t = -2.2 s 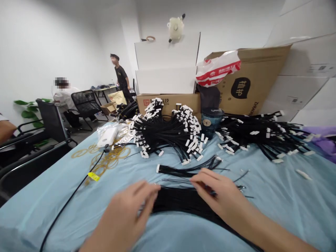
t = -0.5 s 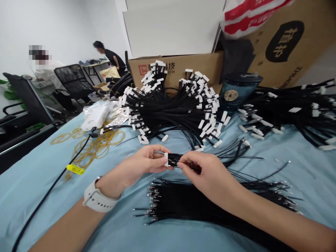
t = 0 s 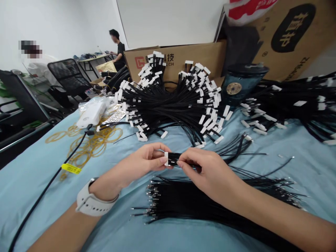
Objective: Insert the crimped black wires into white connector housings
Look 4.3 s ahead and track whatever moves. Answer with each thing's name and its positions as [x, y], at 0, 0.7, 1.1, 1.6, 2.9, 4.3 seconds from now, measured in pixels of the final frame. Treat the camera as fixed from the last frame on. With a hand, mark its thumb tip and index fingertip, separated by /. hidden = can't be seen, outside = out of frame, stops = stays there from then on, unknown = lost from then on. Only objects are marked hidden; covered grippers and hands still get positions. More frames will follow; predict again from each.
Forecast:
black wire harness with white connectors: [216, 154] [217, 157] [218, 158] stops
right hand: [182, 161]/[181, 169] [183, 164]/[181, 173] [181, 163]/[180, 173] [177, 167]/[173, 168] [186, 164]/[180, 171] [183, 169]/[176, 170]

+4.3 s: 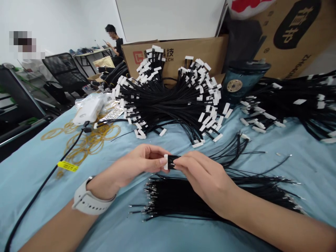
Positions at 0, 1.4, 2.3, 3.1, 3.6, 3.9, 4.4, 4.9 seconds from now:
black wire harness with white connectors: [216, 159] [219, 162] [207, 154] [208, 155] [215, 157] stops
left hand: [173, 161]/[173, 159] [178, 164]/[178, 160] [171, 156]/[171, 151] [171, 158]/[173, 155] [173, 162]/[174, 158] [172, 163]/[174, 158] [172, 158]/[171, 154] [172, 159]/[171, 155]
right hand: [181, 168]/[174, 169] [179, 168]/[181, 181] [188, 166]/[191, 177] [186, 164]/[190, 175] [185, 164]/[186, 174] [184, 166]/[186, 175] [185, 159]/[184, 166] [185, 164]/[182, 169]

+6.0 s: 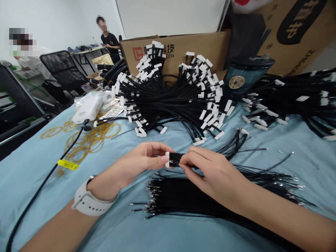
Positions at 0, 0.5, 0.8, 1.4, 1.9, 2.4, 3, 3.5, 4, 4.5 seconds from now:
left hand: [175, 158]/[174, 153] [180, 160]/[177, 155] [179, 160]/[177, 155] [181, 166]/[181, 161] [181, 165]/[182, 159] [177, 155]/[176, 150] [178, 159]/[178, 152] [178, 158]/[179, 152] [175, 157]/[177, 153] [180, 160]/[181, 156]
right hand: [186, 164]/[184, 170] [183, 164]/[180, 170] [183, 164]/[180, 171] [182, 169]/[181, 176] [187, 167]/[187, 174] [187, 162]/[183, 168] [195, 164]/[184, 170] [198, 166]/[180, 164] [188, 166]/[178, 167] [187, 165]/[180, 166]

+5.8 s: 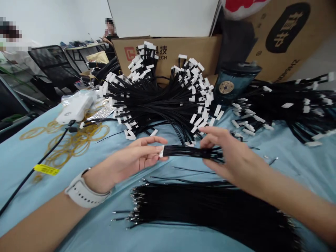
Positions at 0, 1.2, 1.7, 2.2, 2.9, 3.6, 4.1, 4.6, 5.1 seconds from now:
black wire harness with white connectors: [202, 153] [243, 143] hidden hidden hidden hidden hidden hidden hidden
black wire harness with white connectors: hidden hidden hidden hidden [197, 126] [228, 151] [230, 153] [225, 156] [221, 154]
left hand: [163, 149]/[165, 140] [157, 128]/[159, 143] [186, 188]/[190, 170] [183, 191]/[183, 188] [145, 129]/[134, 113] [179, 162]/[168, 158] [183, 157]/[171, 156] [176, 158]/[169, 150] [171, 145]/[173, 141]
right hand: [207, 151]/[198, 133] [298, 161]/[279, 154] unknown

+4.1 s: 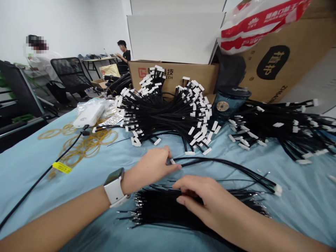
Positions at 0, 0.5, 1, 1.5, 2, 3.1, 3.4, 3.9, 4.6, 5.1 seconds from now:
black wire harness with white connectors: [225, 163] [220, 166] [217, 164] [219, 161] [222, 161] [220, 164] [221, 165] [223, 167] [229, 170] [221, 168]
left hand: [183, 164]/[172, 163] [177, 165]/[171, 158] [173, 153]/[175, 150] [171, 156]/[174, 152] [171, 156]/[174, 153] [173, 165]/[176, 161] [174, 165]/[176, 162] [175, 167]/[178, 163] [173, 166]/[175, 163] [171, 168]/[175, 165]
right hand: [180, 198]/[173, 195] [184, 203]/[176, 207] [188, 164]/[190, 170] [188, 164]/[189, 172] [189, 165]/[189, 171] [190, 169]/[191, 177] [190, 172]/[191, 180] [183, 170]/[186, 176] [183, 169]/[185, 177] [180, 168]/[180, 173]

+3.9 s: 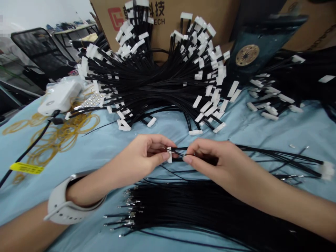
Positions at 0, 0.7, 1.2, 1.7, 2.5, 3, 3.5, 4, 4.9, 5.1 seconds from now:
black wire harness with white connectors: [249, 150] [259, 154] [246, 152] [246, 151] [253, 160] [248, 151] [242, 149] [251, 152] [249, 152] [247, 153]
left hand: [173, 154]/[177, 148] [171, 153]/[174, 149] [169, 156]/[174, 152] [171, 156]/[174, 151] [172, 167]/[176, 158] [170, 152]/[172, 147] [170, 151]/[171, 146] [170, 153]/[172, 148] [169, 156]/[173, 151] [170, 157]/[174, 153]
right hand: [185, 157]/[190, 165] [186, 158]/[189, 168] [181, 156]/[181, 162] [182, 156]/[181, 163] [185, 168]/[184, 174] [203, 167]/[196, 177] unknown

